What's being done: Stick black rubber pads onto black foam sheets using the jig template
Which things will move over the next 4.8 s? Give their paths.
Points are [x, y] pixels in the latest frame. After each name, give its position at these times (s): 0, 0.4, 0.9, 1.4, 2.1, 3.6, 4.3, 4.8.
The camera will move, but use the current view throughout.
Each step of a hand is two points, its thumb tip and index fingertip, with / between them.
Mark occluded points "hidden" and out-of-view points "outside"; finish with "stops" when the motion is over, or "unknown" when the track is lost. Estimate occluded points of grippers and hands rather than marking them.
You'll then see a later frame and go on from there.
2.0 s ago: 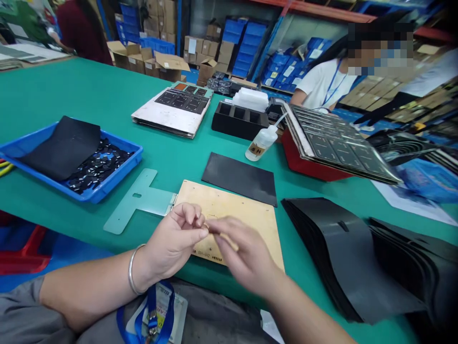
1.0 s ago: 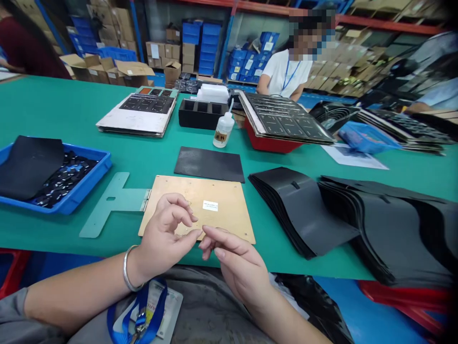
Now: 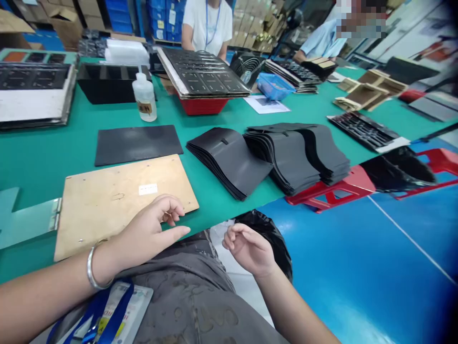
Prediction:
flat black foam sheet: [138, 143] [138, 143] [138, 143] [138, 143] [138, 143] [133, 140] [143, 140] [116, 119]
left hand: [183, 227]/[180, 218] [185, 239]/[195, 236] [174, 240]/[189, 237] [136, 227]/[147, 226] [47, 189]/[60, 189] [75, 163]/[75, 159] [105, 133]/[109, 136] [80, 126]/[79, 114]
right hand: [244, 233]/[235, 229] [234, 244]/[232, 242] [227, 280]/[229, 277] [221, 245]/[224, 254] [125, 161]/[125, 150] [124, 154]/[124, 151] [166, 132]/[175, 144] [191, 152]/[191, 153]

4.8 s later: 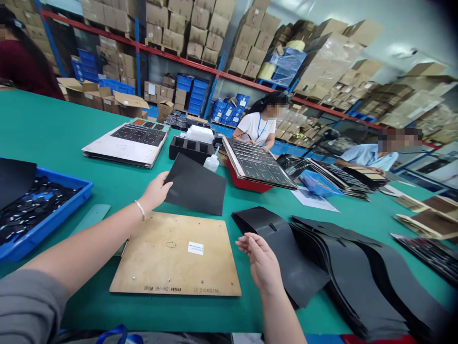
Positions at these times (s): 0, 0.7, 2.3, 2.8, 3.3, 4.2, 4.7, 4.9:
flat black foam sheet: [196, 186] [185, 239] [183, 249] [185, 249] [185, 248] [186, 250] [185, 249] [182, 249]
left hand: [174, 184]/[175, 175] [135, 243]/[139, 230] [162, 306]/[176, 282] [182, 243]/[181, 220] stops
right hand: [250, 237]/[246, 235] [221, 254]/[220, 241] [218, 245]/[226, 228] [219, 246]/[225, 230] [218, 244]/[224, 230] [218, 245]/[223, 229] [211, 229]/[213, 220] [188, 218]/[186, 212]

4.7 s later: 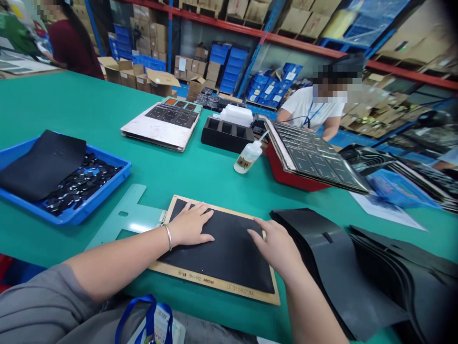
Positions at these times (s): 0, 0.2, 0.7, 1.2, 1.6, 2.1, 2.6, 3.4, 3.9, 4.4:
flat black foam sheet: [218, 245] [215, 244] [211, 240] [212, 239] [211, 241] stops
left hand: [214, 239]/[215, 213] [213, 238]/[215, 214] [207, 229]/[209, 220] [208, 224]/[206, 221] [207, 224]/[204, 224] [207, 227]/[208, 222] [206, 227]/[206, 224] [206, 228]/[209, 217] [210, 228]/[214, 210] [194, 228]/[189, 201]
right hand: [249, 229]/[251, 218] [224, 213]/[221, 205] [218, 216]/[215, 216] [217, 214]/[213, 214] [214, 207]/[213, 211] [214, 207]/[214, 212] [213, 207]/[213, 211] [216, 208]/[214, 211] [216, 207]/[214, 209] [213, 212]/[211, 214]

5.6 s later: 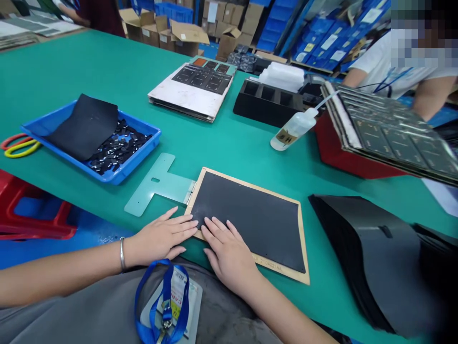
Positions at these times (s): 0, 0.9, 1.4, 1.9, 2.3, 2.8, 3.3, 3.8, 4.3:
left hand: [184, 248]/[199, 231] [202, 230]/[207, 218] [216, 194]/[218, 179] [212, 184]/[214, 171] [209, 183]/[211, 177] [211, 168]/[212, 175] [213, 171]/[210, 176] [212, 166]/[210, 171] [214, 171]/[211, 174]
right hand: [207, 247]/[199, 228] [209, 196]/[213, 178] [214, 191]/[212, 177] [222, 176]/[218, 176] [224, 180]/[221, 181] [224, 184]/[222, 183] [224, 184]/[222, 184] [220, 175]/[219, 178] [219, 175]/[219, 177]

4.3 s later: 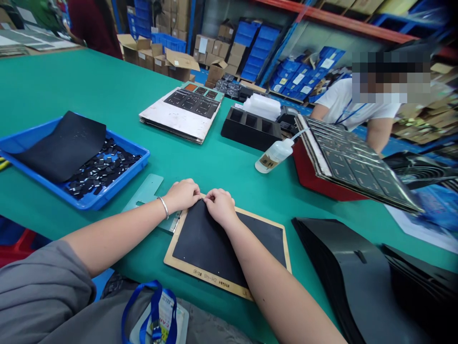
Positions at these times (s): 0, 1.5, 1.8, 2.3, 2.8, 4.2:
flat black foam sheet: [230, 244] [237, 250] stops
small black rubber pad: hidden hidden hidden [197, 185] [224, 225] [231, 235]
left hand: [201, 195]/[198, 197] [123, 173]/[127, 165] [125, 167]/[123, 167] [204, 188]/[205, 185] [228, 232]/[237, 218] [231, 237]/[220, 242]
right hand: [206, 198]/[206, 200] [281, 261]/[278, 253] [265, 262]/[258, 256] [252, 246]/[245, 243] [226, 226]/[225, 229] [238, 236]/[234, 233]

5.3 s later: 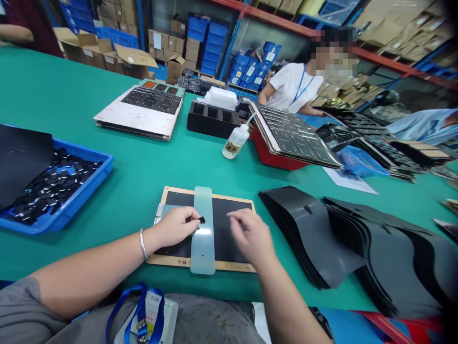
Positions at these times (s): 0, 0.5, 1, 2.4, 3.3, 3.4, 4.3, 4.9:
small black rubber pad: [202, 220] [200, 210] [201, 215] [203, 221] [203, 222] [203, 222] [201, 221] [200, 218]
left hand: [199, 221]/[199, 226] [198, 210]/[196, 215] [196, 211]/[193, 213] [197, 222]/[200, 223] [198, 223]/[200, 225] [198, 224]/[198, 226] [199, 235]/[202, 226] [188, 203]/[188, 207]

